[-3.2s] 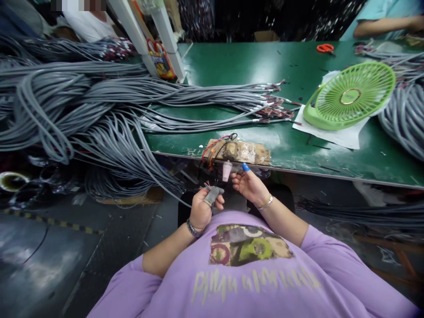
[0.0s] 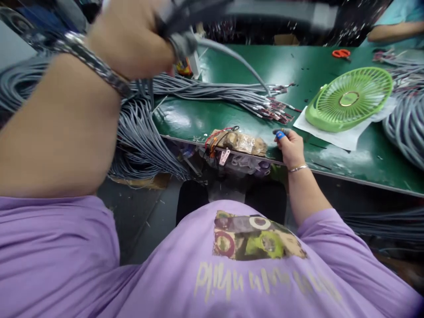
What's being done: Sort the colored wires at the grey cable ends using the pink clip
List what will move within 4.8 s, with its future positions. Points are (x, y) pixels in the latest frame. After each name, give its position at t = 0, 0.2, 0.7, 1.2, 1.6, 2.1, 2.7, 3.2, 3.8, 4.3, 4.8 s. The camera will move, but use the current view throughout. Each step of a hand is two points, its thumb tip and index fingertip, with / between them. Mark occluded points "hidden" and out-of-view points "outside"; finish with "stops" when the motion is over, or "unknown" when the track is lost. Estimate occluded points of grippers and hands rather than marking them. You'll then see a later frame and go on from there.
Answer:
bunch of grey cables with colored wire ends: (182, 18) (231, 117) (163, 172) (169, 189) (176, 192) (184, 194) (161, 186) (174, 189) (178, 185) (169, 187) (161, 183)
left hand: (177, 30)/(185, 51) (220, 121)/(224, 121) (184, 163)/(181, 174) (183, 191)/(181, 194) (187, 195)/(191, 191) (193, 197)/(198, 195) (176, 181)/(184, 172) (183, 192)/(193, 191) (180, 179)/(184, 177) (153, 193)/(171, 190) (193, 194)/(199, 180)
right hand: (277, 134)/(275, 132) (277, 134)/(276, 133) (280, 135)/(279, 133) (220, 175)/(217, 179) (257, 173)/(253, 183) (200, 190)/(195, 191) (203, 185)/(197, 181) (188, 193)/(186, 196) (194, 189)/(188, 178) (194, 199)/(191, 193) unknown

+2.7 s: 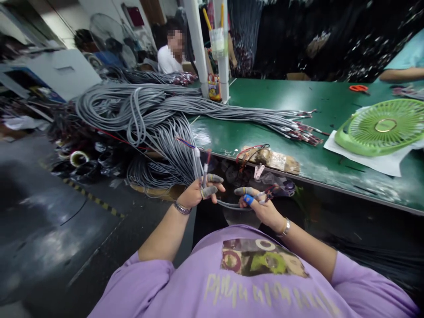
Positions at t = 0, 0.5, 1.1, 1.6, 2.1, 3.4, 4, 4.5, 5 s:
bunch of grey cables with colored wire ends: (207, 192) (219, 196) (218, 194) (219, 193) (217, 189) (223, 187) (227, 197) (232, 196) (231, 191)
left hand: (217, 189)/(222, 182) (223, 201)/(229, 202) (213, 189)/(216, 188) (208, 196)/(220, 196) (244, 202)/(246, 190) (240, 188)/(244, 192) (242, 201)/(236, 209) (248, 202)/(250, 202) (251, 191)/(248, 196)
right hand: (244, 195)/(236, 192) (232, 201)/(225, 205) (238, 198)/(227, 187) (234, 209)/(228, 203) unknown

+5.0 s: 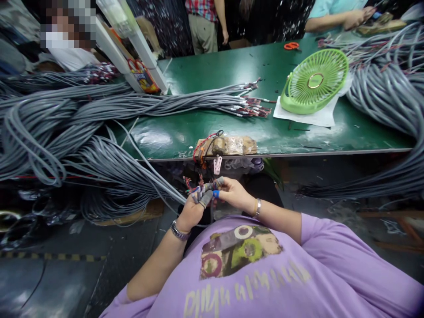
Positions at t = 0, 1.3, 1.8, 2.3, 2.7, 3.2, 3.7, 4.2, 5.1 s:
bunch of grey cables with colored wire ends: (193, 200) (195, 199) (187, 195) (188, 196) (188, 197) (188, 197) (188, 194) (195, 188) (196, 188)
left hand: (214, 192)/(215, 196) (216, 198)/(215, 204) (205, 190)/(208, 196) (204, 190)/(208, 196) (205, 190)/(207, 198) (204, 190)/(207, 194) (207, 189)/(208, 197) (216, 185)/(215, 195) (216, 186)/(215, 197)
right hand: (211, 194)/(214, 189) (205, 190)/(212, 189) (211, 183)/(211, 189) (210, 193)/(215, 193) (209, 188)/(210, 186) (209, 195)/(215, 193) (220, 187)/(218, 188) (218, 153)/(211, 165) (219, 153)/(212, 164)

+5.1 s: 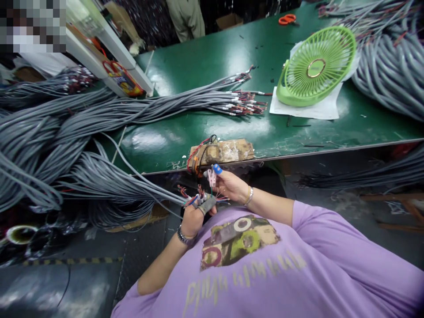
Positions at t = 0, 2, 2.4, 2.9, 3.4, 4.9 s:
right hand: (213, 163)/(208, 175) (217, 168)/(213, 181) (215, 162)/(206, 177) (215, 161)/(207, 174) (215, 162)/(206, 175) (211, 189)/(208, 192)

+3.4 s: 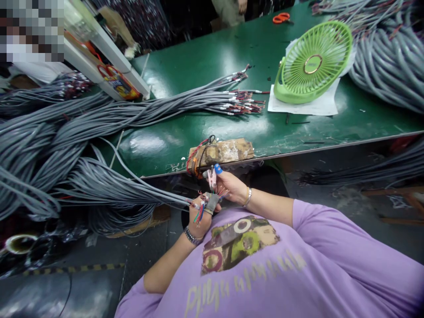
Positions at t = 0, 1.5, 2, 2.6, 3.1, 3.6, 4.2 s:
right hand: (215, 162)/(206, 176) (211, 190)/(208, 193) (210, 197)/(213, 196) (213, 163)/(205, 177) stops

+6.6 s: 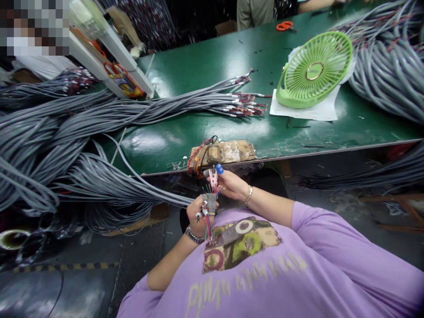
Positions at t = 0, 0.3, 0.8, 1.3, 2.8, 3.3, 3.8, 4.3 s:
bunch of grey cables with colored wire ends: (197, 206) (197, 206) (197, 206) (197, 210) (187, 205) (190, 206) (188, 207) (195, 201)
left hand: (211, 203)/(215, 204) (212, 204)/(216, 204) (213, 203)/(218, 204) (213, 209)/(215, 213) (204, 197)/(209, 203) (211, 200)/(212, 206) (205, 199)/(211, 205) (214, 195)/(219, 201)
right hand: (213, 163)/(207, 174) (213, 162)/(208, 173) (214, 161)/(210, 175) (218, 183)/(214, 192) (211, 196)/(211, 194) (206, 194)/(211, 193) (216, 188)/(216, 189) (215, 161)/(208, 176)

